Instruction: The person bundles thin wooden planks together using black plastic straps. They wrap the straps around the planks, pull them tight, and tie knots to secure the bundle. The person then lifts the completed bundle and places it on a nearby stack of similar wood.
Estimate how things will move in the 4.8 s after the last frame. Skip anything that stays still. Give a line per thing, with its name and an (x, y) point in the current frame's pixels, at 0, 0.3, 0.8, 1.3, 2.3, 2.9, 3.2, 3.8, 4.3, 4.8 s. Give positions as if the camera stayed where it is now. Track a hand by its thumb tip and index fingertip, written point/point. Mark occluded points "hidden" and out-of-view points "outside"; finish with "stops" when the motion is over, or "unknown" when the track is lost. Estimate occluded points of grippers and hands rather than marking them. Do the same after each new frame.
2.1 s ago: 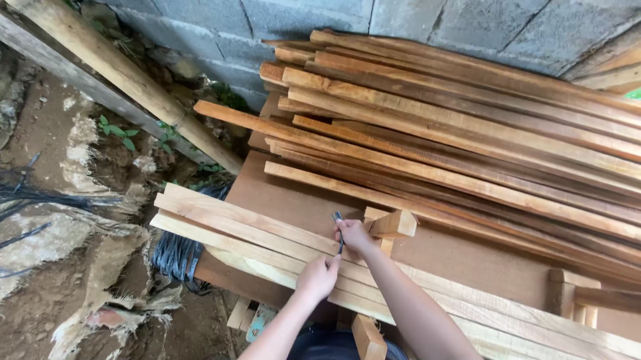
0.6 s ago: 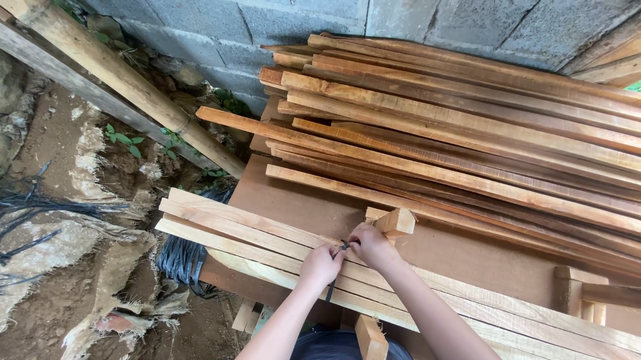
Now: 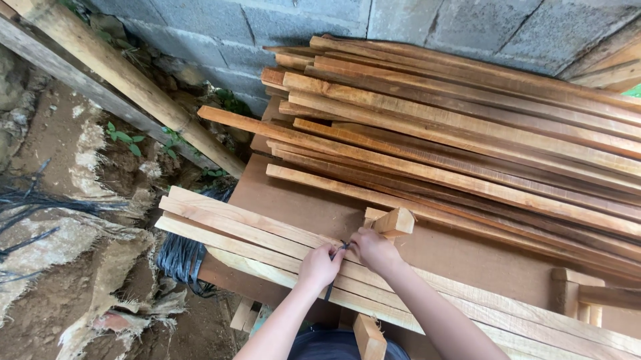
left hand: (343, 250)/(334, 257) (338, 247)/(335, 257) (339, 247)/(336, 258) (336, 262)/(329, 272) (334, 256)/(328, 266) (330, 241)/(330, 252) (339, 254)/(334, 265) (338, 256)/(333, 270) (333, 260)/(338, 277) (334, 261)/(339, 273)
right hand: (351, 245)/(355, 244) (341, 238)/(351, 248) (345, 221)/(343, 231) (340, 222)/(337, 229) (340, 219)/(337, 227) (341, 218)/(336, 225) (338, 224)/(335, 227) (345, 221)/(343, 224) (343, 227)/(343, 225) (343, 228)/(343, 227)

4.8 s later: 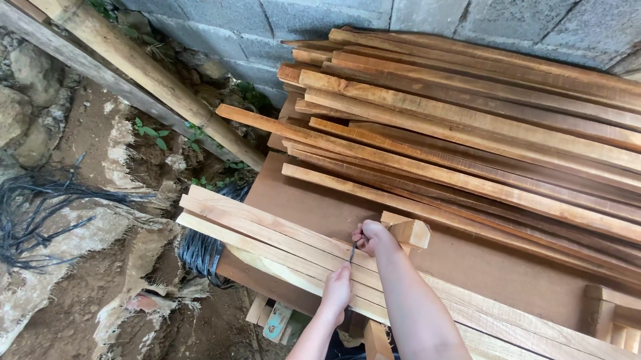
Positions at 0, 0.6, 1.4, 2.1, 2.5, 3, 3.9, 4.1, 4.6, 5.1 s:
left hand: (348, 264)/(352, 277) (343, 266)/(347, 278) (350, 222)/(346, 226) (350, 248)/(348, 245) (350, 246)/(346, 246) (350, 258)/(352, 262) (358, 268)/(355, 264) (357, 268)/(355, 265) (355, 265)/(353, 264) (356, 262)/(353, 261)
right hand: (360, 228)/(360, 228) (356, 226)/(357, 227) (347, 240)/(351, 247) (358, 235)/(358, 219) (355, 246)/(355, 245) (355, 232)/(352, 240) (358, 228)/(353, 232) (360, 223)/(356, 229) (353, 229)/(350, 232) (353, 225)/(349, 229)

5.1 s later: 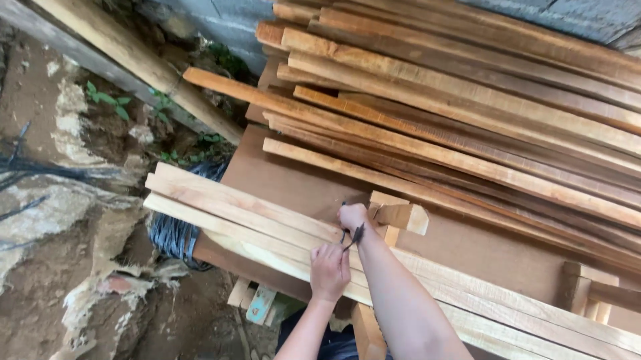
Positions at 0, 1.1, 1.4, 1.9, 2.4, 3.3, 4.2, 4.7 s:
left hand: (348, 252)/(345, 251) (345, 252)/(341, 250) (346, 253)/(345, 252) (348, 257)/(345, 258) (348, 256)/(344, 259) (344, 207)/(344, 215) (342, 230)/(338, 233) (342, 233)/(339, 235)
right hand: (341, 209)/(338, 214) (346, 216)/(346, 217) (342, 212)/(342, 218) (345, 209)/(339, 216) (344, 223)/(342, 227) (339, 226)/(336, 230) (346, 224)/(344, 223) (348, 236)/(345, 227)

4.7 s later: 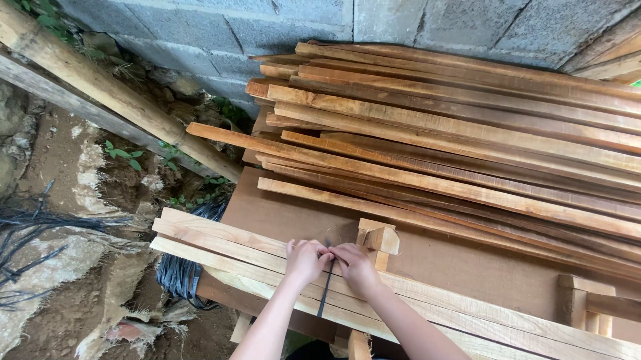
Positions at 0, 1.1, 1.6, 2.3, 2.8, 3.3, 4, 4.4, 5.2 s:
left hand: (331, 256)/(328, 258) (331, 254)/(329, 253) (322, 248)/(318, 248) (333, 251)/(328, 251) (336, 256)/(332, 258) (334, 254)/(332, 257) (335, 251)/(331, 255) (336, 255)/(333, 257) (333, 257)/(325, 256)
right hand: (335, 258)/(331, 249) (335, 263)/(330, 253) (344, 275)/(339, 269) (334, 240)/(332, 244) (334, 234)/(332, 240) (333, 274)/(341, 269) (339, 276)/(344, 272) (333, 238)/(330, 242) (332, 232)/(328, 237)

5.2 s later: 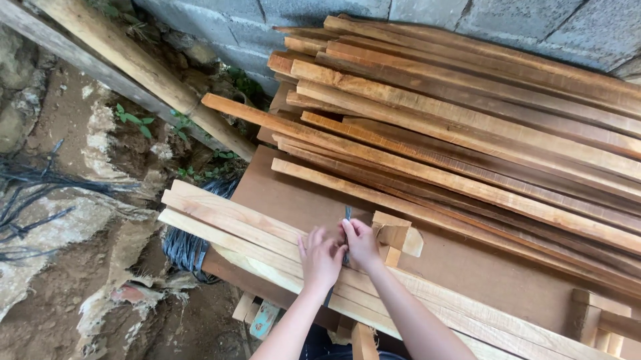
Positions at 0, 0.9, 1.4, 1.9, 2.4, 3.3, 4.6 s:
black plastic strap: hidden hidden hidden hidden (211, 251) (320, 239) (539, 323)
left hand: (344, 248)/(336, 247) (302, 277)/(315, 274) (301, 277)/(316, 280) (204, 270)/(208, 266) (201, 252)/(200, 248) (208, 248)/(207, 242) outside/(507, 319)
right hand: (344, 222)/(339, 227) (318, 256)/(335, 250) (313, 255)/(328, 222) (203, 292)/(212, 279) (224, 243)/(233, 242) (337, 267)/(341, 263) (550, 355)/(552, 347)

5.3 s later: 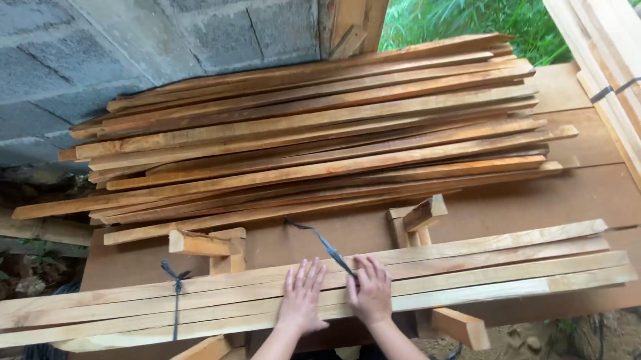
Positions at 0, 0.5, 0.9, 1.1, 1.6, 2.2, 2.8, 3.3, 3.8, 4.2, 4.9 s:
bundle of pale wooden planks: (316, 293) (321, 302) (328, 300) (328, 302) (327, 307) (335, 299) stops
black plastic strap: (339, 259) (399, 297) (417, 291) (423, 293) (421, 297) (424, 291) (426, 288) (402, 289) (403, 273) (398, 345) (387, 344)
left hand: (326, 328)/(321, 265) (362, 274)/(345, 259) (407, 269)/(393, 258) (410, 268)/(388, 264) (407, 281)/(384, 269) (387, 330)/(383, 256) (383, 325)/(383, 257) stops
right hand: (350, 277)/(356, 266) (401, 319)/(400, 339) (403, 299)/(392, 316) (403, 299)/(389, 303) (406, 300)/(394, 297) (408, 292)/(396, 288) (409, 292)/(396, 295) (397, 305)/(410, 317) (404, 286)/(406, 286) outside outside

